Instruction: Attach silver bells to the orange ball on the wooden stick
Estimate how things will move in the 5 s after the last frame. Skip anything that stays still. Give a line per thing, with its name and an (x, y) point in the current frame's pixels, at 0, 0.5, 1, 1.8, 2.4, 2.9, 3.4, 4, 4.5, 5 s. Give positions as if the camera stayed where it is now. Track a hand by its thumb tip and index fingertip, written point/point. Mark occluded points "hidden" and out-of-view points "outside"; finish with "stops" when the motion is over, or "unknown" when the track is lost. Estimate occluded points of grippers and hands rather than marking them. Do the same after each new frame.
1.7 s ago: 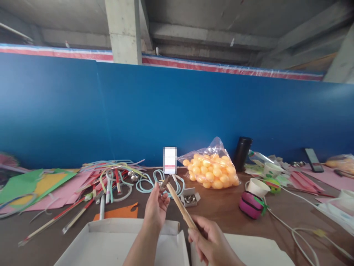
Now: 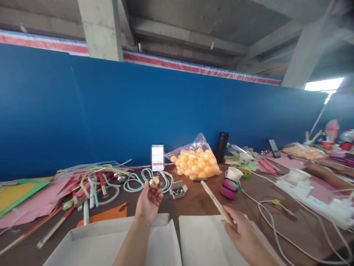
orange ball on wooden stick with silver bells: (155, 182) (154, 182) (156, 182) (155, 182) (156, 181) (157, 182) (159, 183) (159, 183) (164, 183) (167, 184)
left hand: (149, 181)/(157, 178) (149, 182)/(156, 181) (151, 181)/(157, 179) (151, 181)/(157, 178) (151, 181)/(158, 181) (152, 182)/(159, 183) (154, 181)/(161, 183) (155, 182)/(161, 184) (160, 182)/(165, 183) (166, 185)/(166, 182)
right hand: (227, 219)/(221, 206) (225, 213)/(221, 202) (181, 186)/(179, 187) (181, 187)/(180, 190) (180, 189)/(180, 192) (179, 190)/(178, 192) (180, 188)/(179, 191) (179, 182)/(179, 187) (178, 183)/(177, 184) (175, 186)/(175, 186)

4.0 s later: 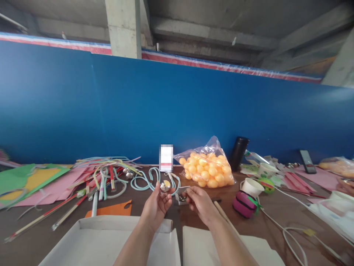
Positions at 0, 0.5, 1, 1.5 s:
orange ball on wooden stick with silver bells: (165, 186) (170, 187) (174, 189) (175, 190)
left hand: (161, 184)/(167, 187) (166, 185)/(171, 187) (172, 190)/(173, 186) (172, 190)/(175, 187)

